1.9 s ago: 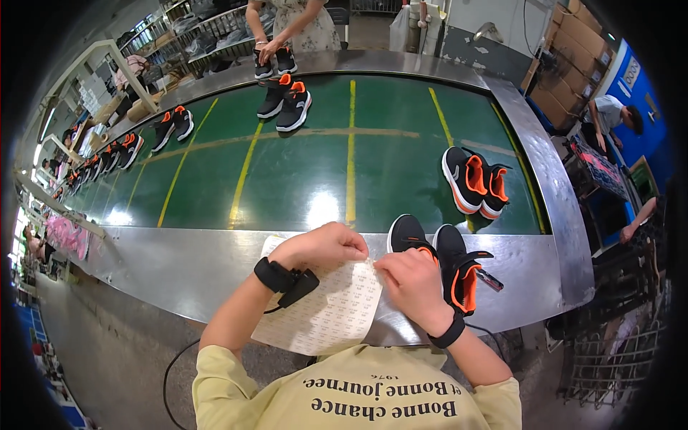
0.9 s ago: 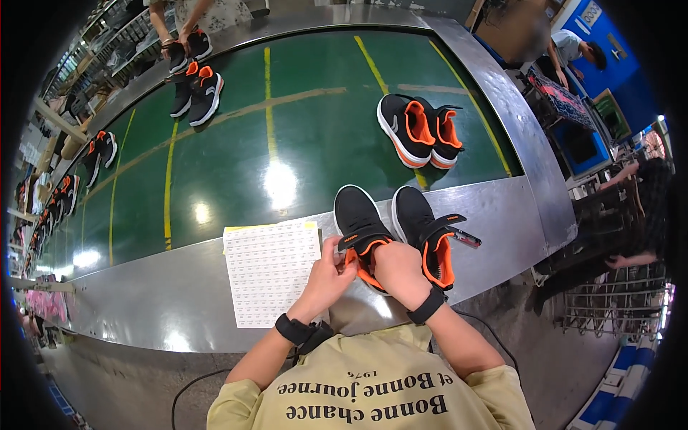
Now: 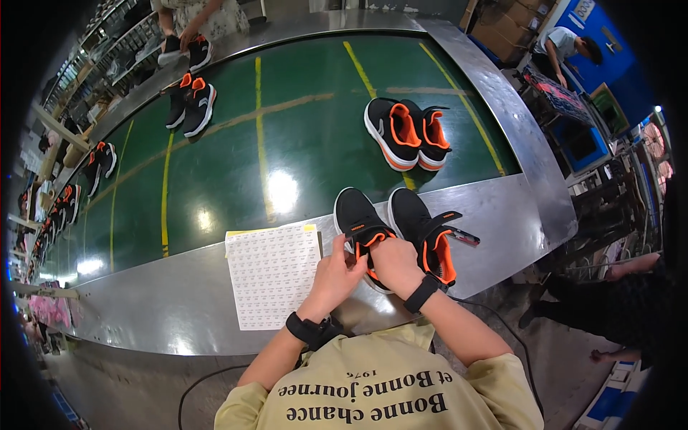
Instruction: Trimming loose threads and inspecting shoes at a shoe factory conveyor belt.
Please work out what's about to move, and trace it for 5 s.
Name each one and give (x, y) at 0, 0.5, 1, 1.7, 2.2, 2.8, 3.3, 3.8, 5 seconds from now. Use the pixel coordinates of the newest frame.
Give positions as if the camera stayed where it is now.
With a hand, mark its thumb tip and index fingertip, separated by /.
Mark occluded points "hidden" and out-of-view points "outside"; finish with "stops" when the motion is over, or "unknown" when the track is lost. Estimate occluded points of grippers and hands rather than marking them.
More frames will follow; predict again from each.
black and red thread snips: (463, 235) (463, 234) (473, 236) (456, 233) (453, 236) (471, 251) (451, 253) (461, 248) (463, 237)
black and orange left sneaker: (362, 233) (372, 242) (353, 242) (258, 76) (265, 26) stops
black and orange right sneaker: (423, 234) (423, 234) (401, 237) (281, 87) (288, 21) stops
black and orange left sneaker: (391, 133) (391, 133) (391, 133) (391, 133) (378, 133) (380, 238) (393, 238) stops
black and orange right sneaker: (429, 135) (429, 135) (429, 135) (429, 135) (420, 143) (440, 247) (425, 255) (429, 253) (443, 261)
left hand: (365, 258)/(349, 237) (378, 259)/(362, 239) (392, 260)/(398, 254) (294, 51)/(286, 41) (416, 168)/(401, 155) (416, 298)/(419, 282) (429, 234)/(427, 214) (421, 209)/(415, 205) (438, 216)/(438, 212)
right hand: (375, 257)/(380, 253) (464, 236)/(458, 229) (439, 251)/(433, 242) (453, 249)/(454, 245) (450, 245)/(452, 238) (457, 259)/(458, 258) (427, 266)/(438, 250) (452, 256)/(454, 244) (469, 243)/(472, 236)

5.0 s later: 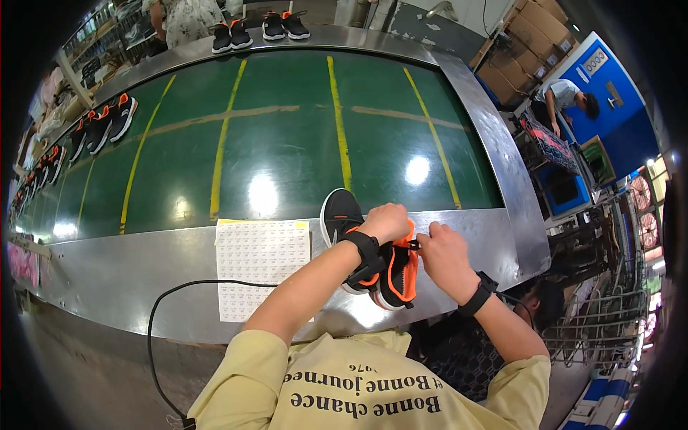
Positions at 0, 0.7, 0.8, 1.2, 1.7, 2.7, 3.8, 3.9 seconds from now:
black and red thread snips: (417, 244) (423, 245) (422, 246) (445, 245) (435, 249) (434, 247) (375, 272) (376, 272)
black and orange left sneaker: (346, 231) (346, 231) (346, 231) (346, 231) (346, 231) (346, 231) (376, 231) (376, 230)
black and orange right sneaker: (398, 267) (405, 268) (404, 268) (401, 267) (410, 261) (422, 254) (450, 237) (450, 237)
left hand: (398, 224)/(399, 221) (406, 223)/(403, 222) (406, 223)/(403, 222) (409, 226)/(409, 219) (403, 253)/(398, 241) (399, 242)/(399, 240) (376, 226)/(376, 212) (373, 222)/(373, 214)
right hand: (423, 250)/(427, 244) (434, 251)/(434, 247) (433, 252)/(432, 247) (423, 250)/(428, 243) (417, 251)/(413, 247) (417, 250)/(414, 245) (377, 282)/(378, 267) (376, 284)/(376, 269)

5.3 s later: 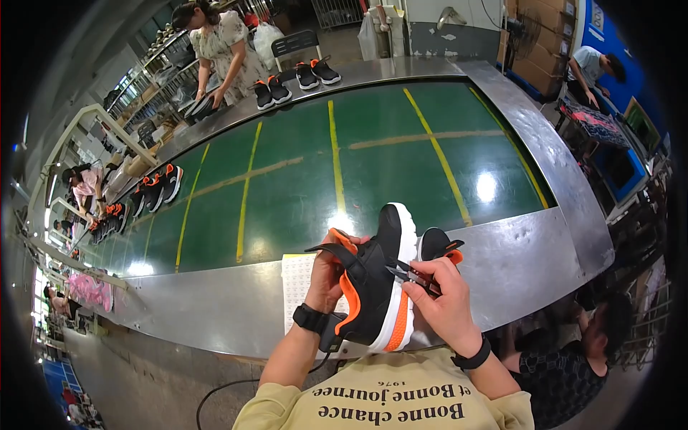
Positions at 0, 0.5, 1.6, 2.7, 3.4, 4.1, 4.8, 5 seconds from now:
white sticker sheet: (306, 292) (306, 292) (306, 292) (365, 301) (377, 297) (357, 286) stops
black and red thread snips: (414, 277) (400, 284) (445, 266) (511, 258) stops
black and orange left sneaker: (378, 279) (393, 280) (415, 280) (437, 275) (437, 275) (435, 254) stops
left hand: (337, 241)/(345, 237) (352, 232)/(362, 238) (391, 231)/(397, 235) (368, 256)/(362, 257) (375, 262)/(369, 263) (435, 269)/(416, 261) (425, 284)/(414, 273) (428, 283)/(415, 273)
right hand: (407, 286)/(416, 267) (404, 295)/(409, 276) (452, 271)/(453, 260) (402, 247)/(399, 244) (415, 247)/(416, 246) (446, 277)/(448, 277) (440, 284)/(444, 282) (438, 283)/(443, 281)

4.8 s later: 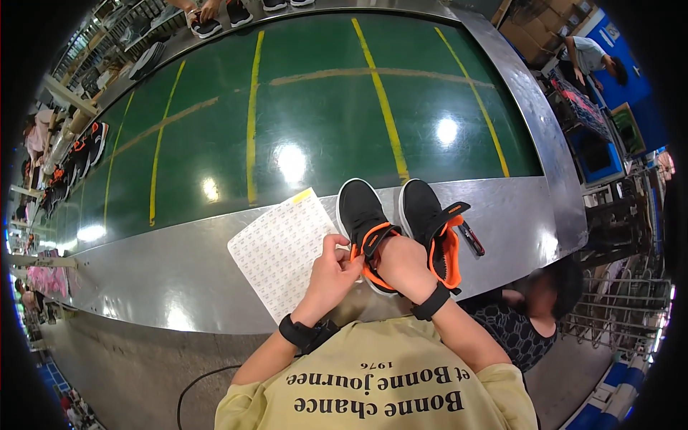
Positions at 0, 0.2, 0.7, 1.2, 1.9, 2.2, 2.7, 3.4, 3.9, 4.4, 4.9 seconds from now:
white sticker sheet: (285, 254) (285, 254) (285, 254) (285, 254) (285, 254) (286, 250) (288, 245) (291, 237) (282, 239) (290, 228) (349, 294)
black and red thread snips: (471, 238) (471, 238) (471, 238) (466, 234) (448, 237) (443, 246) (434, 230) (434, 224) (406, 239) (404, 238) (417, 249)
black and orange left sneaker: (368, 231) (368, 232) (368, 230) (387, 228) (337, 100) (311, 51) (312, 58) stops
black and orange right sneaker: (432, 233) (432, 233) (432, 233) (432, 233) (349, 121) (338, 55) (340, 49) stops
left hand: (359, 259)/(346, 245) (362, 258)/(348, 245) (366, 254)/(349, 241) (406, 262)/(423, 250) (341, 95)/(336, 89) (318, 14)/(314, 9) (331, 152)/(330, 129) (286, 221)/(280, 200) (271, 210)/(265, 191) (260, 192)/(255, 192) (326, 230)/(325, 227)
right hand: (378, 258)/(383, 256) (375, 257)/(382, 255) (379, 254)/(382, 251) (479, 244)/(483, 234) (454, 256)/(457, 240) (448, 265)/(452, 247) (435, 246)/(438, 234) (433, 236)/(436, 232) (412, 239)/(412, 237) (409, 237)/(411, 233) (349, 240)/(352, 244)

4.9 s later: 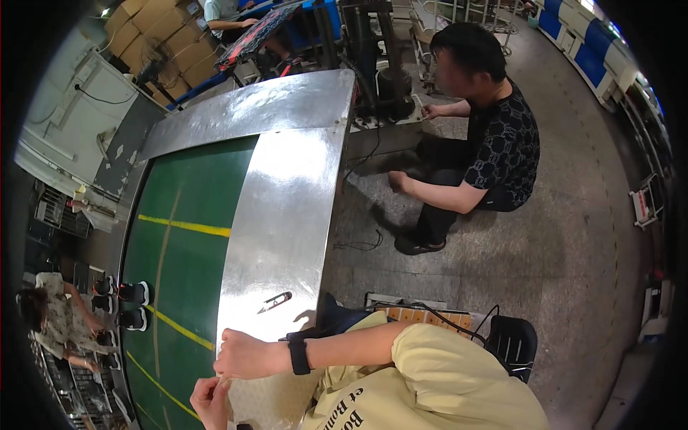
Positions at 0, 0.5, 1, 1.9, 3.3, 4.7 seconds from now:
white sticker sheet: (269, 398) (266, 375) (268, 372) (283, 366) (291, 359) (295, 359)
left hand: (224, 382)/(221, 382) (217, 386)/(216, 383) (223, 388)/(224, 387) (247, 373)/(245, 369) (257, 363)/(261, 362) (264, 359)/(265, 357)
right hand: (230, 372)/(236, 370) (236, 362)/(243, 352) (245, 337)/(254, 333) (249, 342)/(256, 334) (256, 348)/(262, 342) (260, 346)/(267, 340)

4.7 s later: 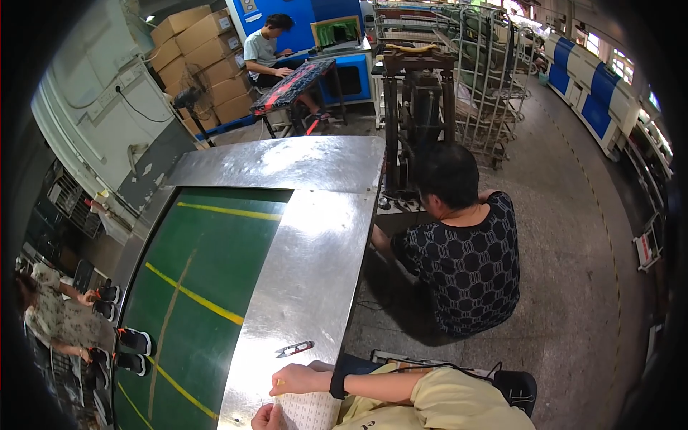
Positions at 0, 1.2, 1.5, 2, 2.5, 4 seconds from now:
white sticker sheet: (307, 411) (311, 407) (310, 408) (311, 406) (308, 400) (294, 401)
right hand: (272, 394)/(279, 389) (277, 390)/(283, 385) (278, 388)/(283, 383) (279, 384)/(285, 380) (277, 377)/(284, 373) (277, 368)/(282, 364)

